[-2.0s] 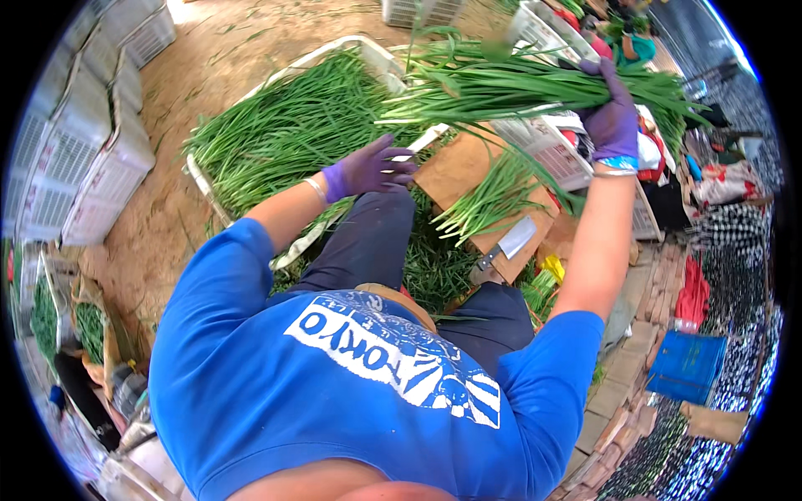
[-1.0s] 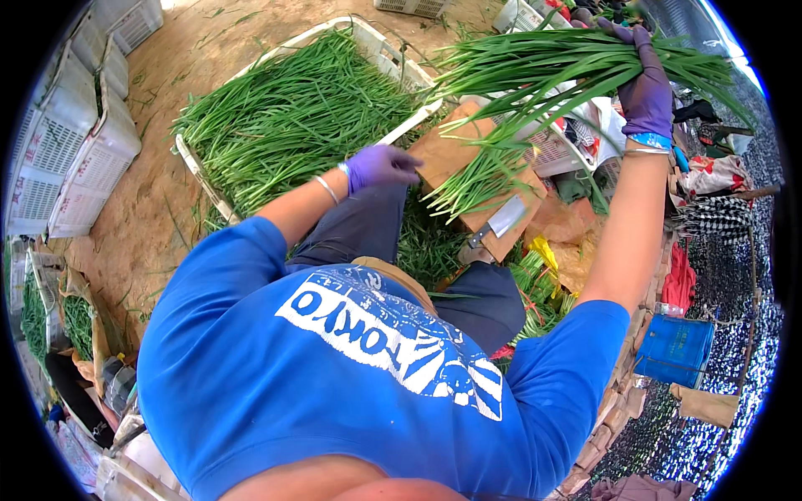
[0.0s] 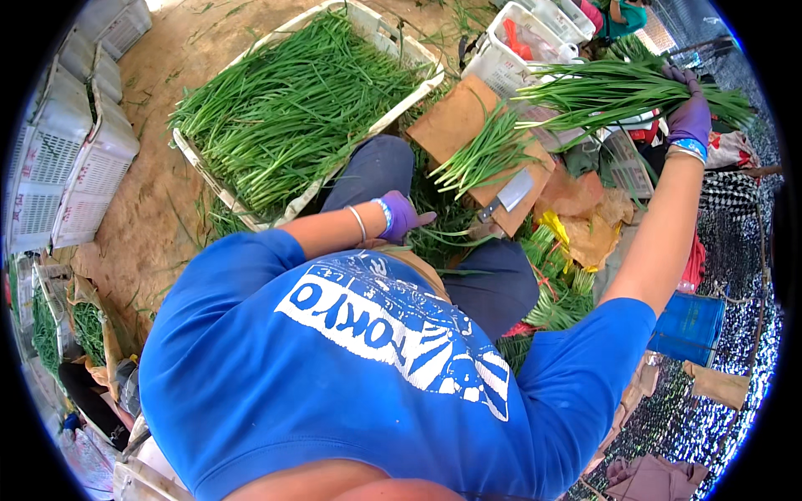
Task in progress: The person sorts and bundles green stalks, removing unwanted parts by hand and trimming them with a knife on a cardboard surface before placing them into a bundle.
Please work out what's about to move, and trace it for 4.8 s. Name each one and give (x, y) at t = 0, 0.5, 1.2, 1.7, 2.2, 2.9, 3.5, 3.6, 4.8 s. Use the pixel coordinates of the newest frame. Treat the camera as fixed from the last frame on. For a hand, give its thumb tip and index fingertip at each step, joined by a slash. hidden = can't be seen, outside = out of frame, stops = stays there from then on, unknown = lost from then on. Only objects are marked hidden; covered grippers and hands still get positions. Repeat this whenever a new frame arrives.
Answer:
bunch of green stalks: (627, 93) (570, 205) (614, 221) (647, 237) (601, 239) (616, 258) (639, 253) (650, 250) (421, 180)
left hand: (409, 239)/(442, 213) (519, 109)/(556, 92) (493, 220)/(516, 252) (458, 198)/(480, 198) (556, 269)/(598, 186) (485, 263)/(502, 253) (468, 228)/(477, 239) (465, 227)/(472, 235) (372, 221)/(392, 213)
right hand: (689, 78)/(675, 70) (644, 130)/(624, 143) (706, 198)/(701, 202) (710, 246)/(700, 241) (634, 213)/(624, 215) (702, 244)/(688, 244) (717, 265)/(706, 259) (718, 266)/(707, 259) (432, 284)/(438, 266)

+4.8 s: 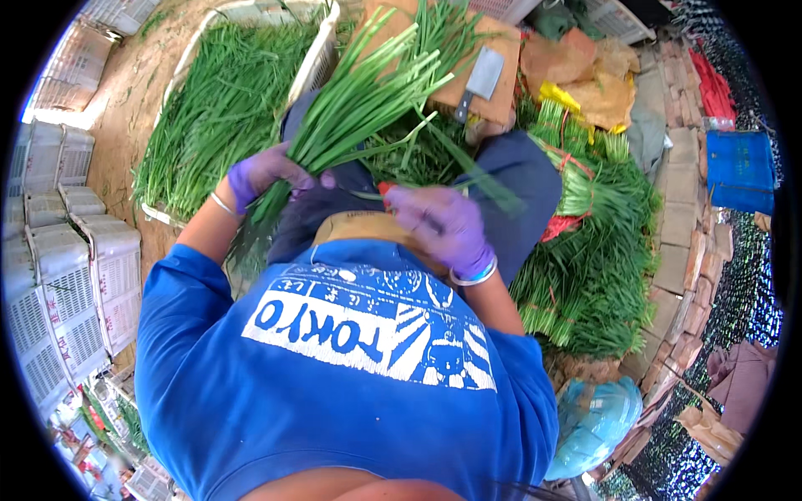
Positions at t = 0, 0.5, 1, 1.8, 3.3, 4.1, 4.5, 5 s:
bunch of green stalks: (345, 115) (369, 149) (346, 155) (371, 166) (356, 173) (354, 173) (305, 174) (300, 176)
left hand: (313, 184)/(337, 165) (332, 230)/(347, 210) (317, 230)/(329, 217) (330, 241)/(343, 224) (318, 248)/(327, 237) (321, 248)/(331, 227) (289, 238)/(299, 226) (287, 232)/(295, 224)
right hand: (408, 218)/(403, 195) (451, 142)/(441, 158) (439, 172)/(459, 143) (441, 173)/(454, 138) (411, 178)/(428, 156) (404, 161)/(397, 155) (518, 123)/(521, 110) (421, 170)/(422, 173)

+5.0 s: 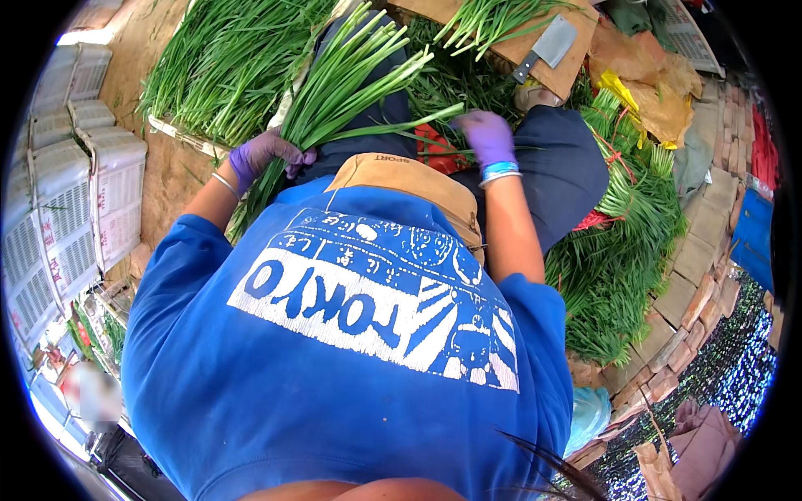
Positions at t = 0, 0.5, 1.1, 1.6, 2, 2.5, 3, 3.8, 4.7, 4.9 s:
bunch of green stalks: (328, 100) (331, 99) (330, 96) (373, 103) (343, 138) (362, 135) (359, 140) (517, 80) (414, 4) (415, 6)
left hand: (304, 159)/(313, 151) (304, 159)/(313, 154) (305, 160)/(314, 156) (324, 179)/(333, 127) (317, 112)/(332, 58) (415, 81)/(437, 65) (409, 91)/(411, 88) (480, 104)/(461, 112) (469, 54)/(500, 45) (469, 62)/(500, 49)
right hand: (464, 120)/(464, 123) (434, 145)/(448, 84) (464, 94)/(456, 89) (475, 59)/(439, 22) (444, 66)/(434, 27) (443, 76)/(433, 29) (432, 90)/(417, 48) (673, 99)/(678, 58) (391, 189)/(398, 163) (415, 183)/(427, 152)

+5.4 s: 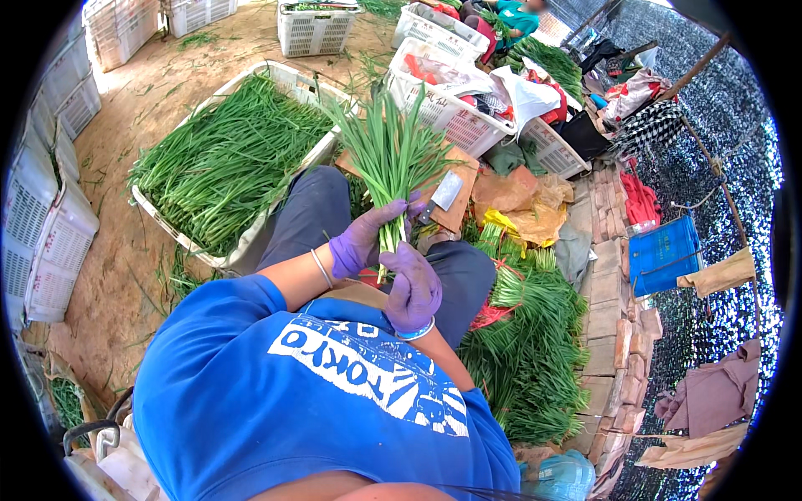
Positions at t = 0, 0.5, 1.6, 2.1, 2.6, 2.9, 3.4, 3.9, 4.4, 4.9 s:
bunch of green stalks: (388, 163) (389, 150) (401, 160) (393, 147) (384, 159) (401, 175) (404, 192) (393, 187) (393, 169) (393, 158)
left hand: (404, 206)/(421, 198) (409, 229)/(430, 197) (345, 249)/(361, 234) (337, 219)/(346, 195) (296, 187)/(303, 143) (309, 191)/(322, 149) (314, 202)/(329, 162) (314, 188)/(328, 152) (350, 103)/(350, 92) (370, 185)/(356, 161)
right hand: (398, 271)/(396, 255) (375, 260)/(372, 243) (488, 183)/(483, 177) (499, 202)/(496, 189) (498, 235)/(496, 228) (506, 190)/(508, 174) (452, 183)/(448, 184) (473, 202)/(475, 204) (418, 245)/(426, 237) (403, 234)/(407, 229)

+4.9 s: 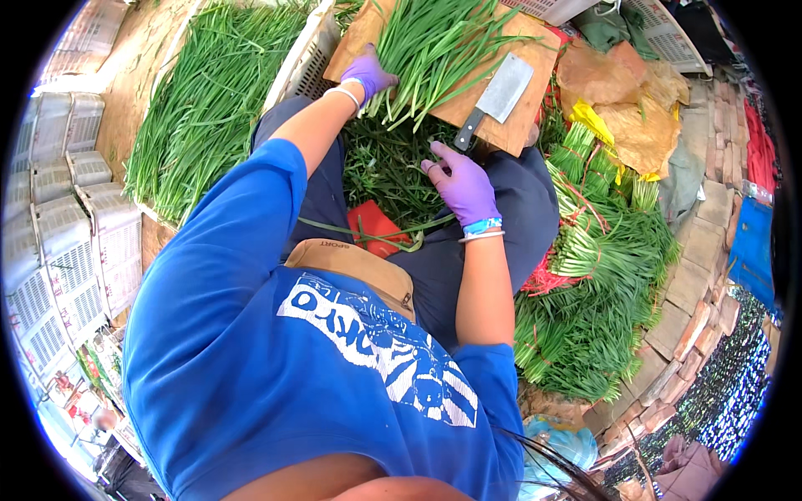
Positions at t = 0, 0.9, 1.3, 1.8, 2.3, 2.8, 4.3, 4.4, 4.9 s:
bunch of green stalks: hidden hidden hidden hidden hidden hidden (175, 117) (194, 123) (237, 150)
left hand: (397, 78)/(372, 48) (419, 88)/(408, 90) (414, 98)/(402, 101) (358, 216)/(362, 187) (211, 178)/(179, 170) (238, 219)/(219, 178) (146, 152)/(153, 140) (177, 157)/(183, 136) (265, 223)/(234, 193)
right hand: (429, 164)/(441, 149) (429, 104)/(424, 66) (416, 101)/(422, 76) (435, 109)/(434, 68) (500, 128)/(510, 81) (445, 126)/(437, 84) (260, 164)/(274, 131) (188, 161)/(208, 162) (257, 168)/(256, 172)

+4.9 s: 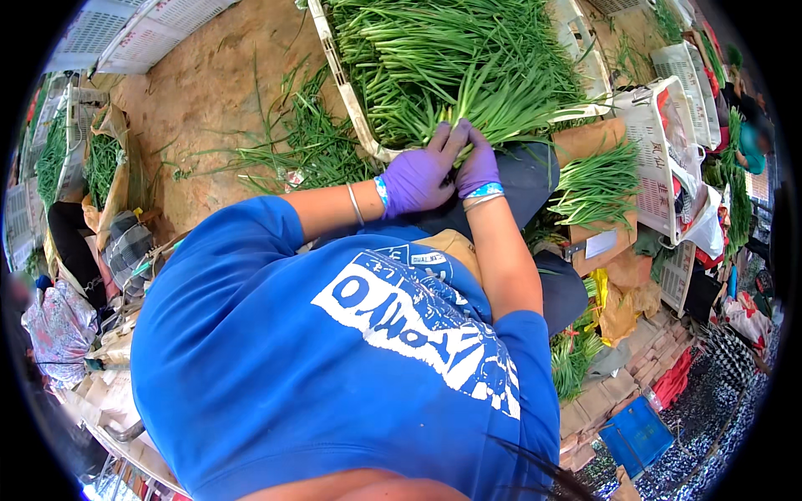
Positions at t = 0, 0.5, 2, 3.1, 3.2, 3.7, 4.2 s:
bunch of green stalks: (489, 106) (487, 126) (500, 120) (580, 198) (595, 229) (499, 230) (501, 234)
left hand: (455, 180)/(463, 133) (456, 133)/(470, 147) (422, 152)/(432, 150) (397, 91)/(397, 91) (402, 104)/(395, 83) (437, 51)/(443, 3) (460, 59)/(482, 62)
right hand: (468, 126)/(455, 122) (478, 136)/(458, 135) (474, 143)/(469, 139) (576, 277)/(566, 265) (575, 319)/(574, 296) (519, 340)/(548, 302) (512, 338)/(549, 309)

